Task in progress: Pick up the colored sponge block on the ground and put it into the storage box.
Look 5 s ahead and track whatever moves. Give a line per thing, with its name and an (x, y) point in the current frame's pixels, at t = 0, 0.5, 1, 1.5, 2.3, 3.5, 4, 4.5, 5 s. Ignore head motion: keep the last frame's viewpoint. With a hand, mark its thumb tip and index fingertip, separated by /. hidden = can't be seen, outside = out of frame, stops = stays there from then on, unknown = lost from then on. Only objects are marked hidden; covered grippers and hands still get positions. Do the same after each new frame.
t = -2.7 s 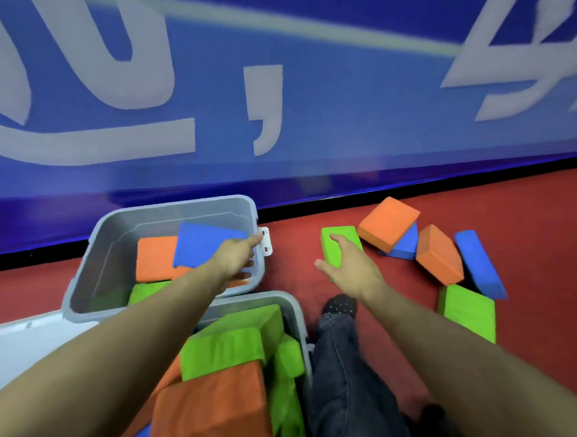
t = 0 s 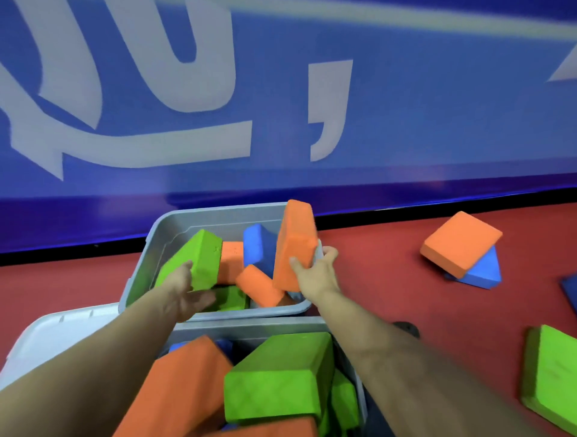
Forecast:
green sponge block: (192, 260) (214, 295) (214, 295) (214, 295) (214, 295) (214, 295) hidden hidden hidden
green sponge block: (552, 374) (552, 374) (552, 374) (570, 383) (548, 381) (170, 266) (181, 283) stops
blue sponge block: (570, 290) (570, 290) (570, 290) (570, 290) outside (266, 248) (252, 264) stops
left hand: (197, 263)/(203, 276) (355, 254)/(352, 266) (546, 323)/(525, 327) outside/(522, 379) (567, 385)/(525, 384) (167, 267)/(174, 282) (200, 268)/(199, 278) (400, 236)/(374, 243) (451, 252)/(441, 264)
right hand: (294, 259)/(319, 254) (406, 274)/(416, 261) outside outside outside (280, 244)/(316, 254) (260, 263)/(279, 266) (461, 264)/(478, 259) (500, 279)/(516, 285)

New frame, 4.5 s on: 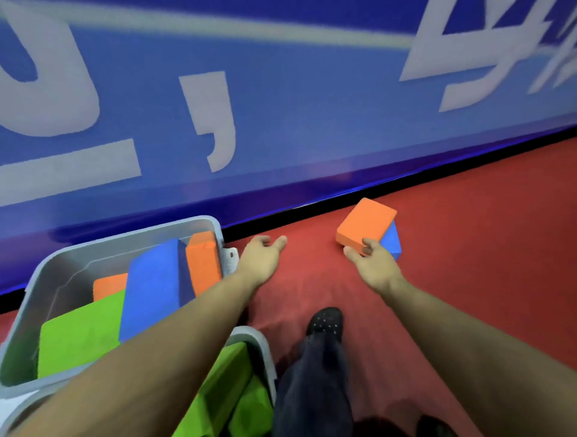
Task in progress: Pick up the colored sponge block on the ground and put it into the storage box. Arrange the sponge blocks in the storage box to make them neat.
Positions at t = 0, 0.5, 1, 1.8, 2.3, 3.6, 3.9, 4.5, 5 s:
orange sponge block: (366, 224) (366, 224) (365, 225) (278, 198) (25, 270) (78, 285) stops
blue sponge block: (390, 241) (390, 241) (387, 241) (373, 227) (229, 237) (144, 264) stops
left hand: (286, 233)/(273, 243) (356, 235)/(351, 248) (361, 232)/(363, 243) (271, 200)/(262, 216) outside/(41, 296) (109, 291)/(99, 288) (139, 319)/(121, 273) (260, 317)/(219, 226) (259, 261)/(221, 229)
right hand: (344, 248)/(361, 240) (398, 251)/(412, 253) (382, 243)/(393, 252) (387, 238)/(413, 242) (235, 237)/(266, 233) (173, 283)/(191, 255) (201, 314)/(214, 258) (360, 318)/(357, 214) (306, 259)/(303, 210)

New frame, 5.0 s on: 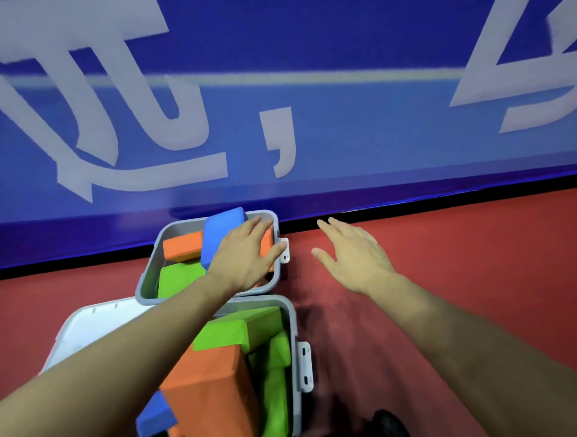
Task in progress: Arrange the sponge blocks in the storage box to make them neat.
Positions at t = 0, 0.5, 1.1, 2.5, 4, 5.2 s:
orange sponge block: (168, 347) (168, 347) (168, 347) (168, 347) (194, 320) (226, 276)
gray storage box: (225, 369) (225, 369) (225, 369) (219, 371) (231, 392) (231, 392)
left hand: (285, 241)/(269, 222) (76, 414)/(81, 345) (94, 379)/(74, 384) (177, 369)/(162, 344) (147, 336)/(153, 325) (148, 329)/(171, 322)
right hand: (316, 246)/(321, 216) (191, 389)/(208, 324) (167, 387)/(196, 342) (277, 425)/(284, 386) (184, 379)/(198, 347) (215, 305)/(243, 273)

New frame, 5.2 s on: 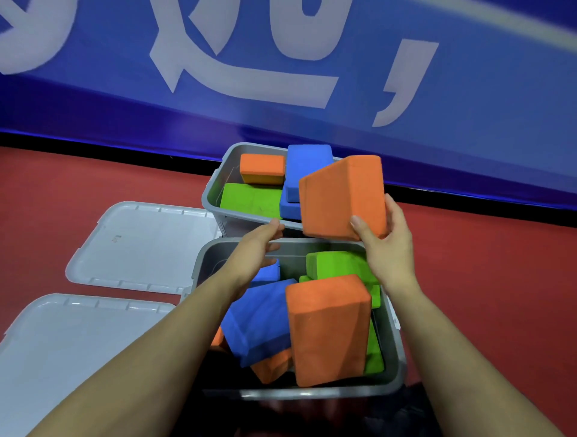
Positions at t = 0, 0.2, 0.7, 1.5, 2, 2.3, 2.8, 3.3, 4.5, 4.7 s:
orange sponge block: (343, 198) (353, 207) (343, 233) stops
blue sponge block: (259, 320) (259, 320) (259, 320) (238, 330) (244, 319) (250, 309) (245, 273) (220, 260) (210, 251) (210, 251)
orange sponge block: (217, 337) (217, 337) (217, 337) (217, 337) (217, 337) (217, 337) (217, 337) (217, 337) (217, 337) (219, 307)
orange sponge block: (271, 367) (271, 367) (271, 367) (271, 367) (271, 367) (271, 367) (271, 367) (271, 367) (256, 345) (257, 344)
left hand: (275, 219)/(286, 222) (276, 220)/(284, 224) (277, 222)/(285, 227) (225, 249)/(226, 266) (227, 266)/(228, 279) (219, 263)/(220, 275) (218, 258)/(218, 269) (236, 242)/(233, 255) (189, 306)/(193, 311) (225, 329)/(221, 334)
right hand: (352, 217)/(382, 195) (360, 234)/(372, 191) (361, 238)/(344, 209) (237, 307)/(243, 279) (218, 335)/(215, 314) (226, 357)/(233, 320) (243, 301)/(257, 278) (214, 302)/(230, 264) (237, 312)/(258, 288) (236, 338)/(254, 307)

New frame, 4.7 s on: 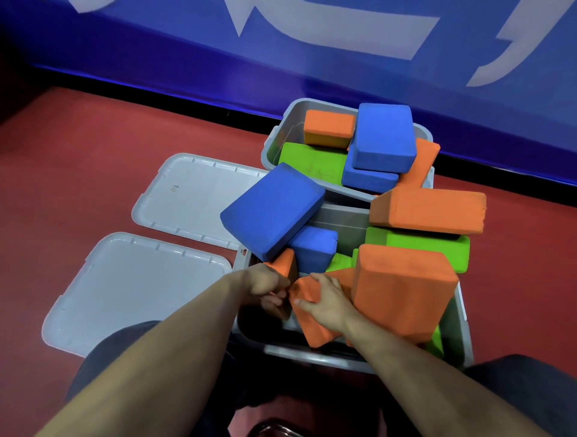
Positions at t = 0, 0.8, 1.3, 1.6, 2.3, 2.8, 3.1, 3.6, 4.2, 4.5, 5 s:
orange sponge block: (403, 292) (403, 292) (403, 292) (403, 292) (403, 292) (403, 292) (403, 292) (403, 292) (359, 304) (366, 299) (367, 297)
orange sponge block: (282, 268) (282, 273) (278, 273) (291, 277) (287, 277) (280, 298) (280, 296) (274, 298) stops
orange sponge block: (315, 311) (325, 302) (330, 292) (326, 294) (324, 301) (316, 303) (313, 301) (313, 304) (305, 304) stops
left hand: (285, 291)/(282, 295) (303, 263)/(322, 291) (305, 260)/(322, 281) (294, 278)/(274, 266) (301, 285)/(273, 276) (295, 308)/(264, 296) (294, 305)/(269, 294) (289, 309)/(267, 302) (303, 254)/(305, 271) (329, 238)/(318, 260) (296, 245)/(292, 251)
right hand: (294, 301)/(311, 274) (298, 292)/(334, 277) (315, 292)/(356, 274) (317, 292)/(357, 274) (317, 296)/(355, 277) (300, 296)/(344, 283) (292, 290)/(337, 279) (295, 299)/(330, 280) (315, 273)/(316, 270) (355, 283)/(363, 261) (344, 270)/(352, 247)

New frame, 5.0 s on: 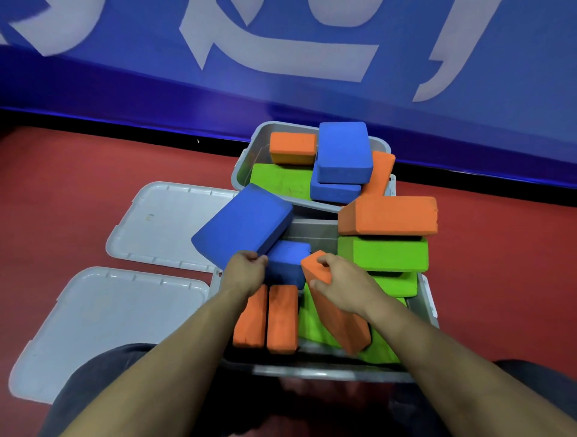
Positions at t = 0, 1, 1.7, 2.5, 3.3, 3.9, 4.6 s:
orange sponge block: (336, 305) (317, 312) stops
blue sponge block: (243, 227) (232, 207) (223, 172) (215, 180) (222, 187) (234, 183) (245, 174)
blue sponge block: (287, 262) (287, 262) (271, 258) (278, 240) (280, 243) (283, 256) (282, 262)
left hand: (265, 261)/(262, 268) (227, 217)/(227, 227) (216, 186)/(216, 195) (206, 191)/(205, 200) (212, 198)/(210, 207) (228, 198)/(225, 206) (229, 189)/(227, 202)
right hand: (312, 280)/(319, 257) (284, 259)/(299, 241) (273, 269)/(278, 239) (271, 235)/(296, 221) (268, 228)/(310, 225) (270, 253)/(301, 254) (283, 221)/(305, 218)

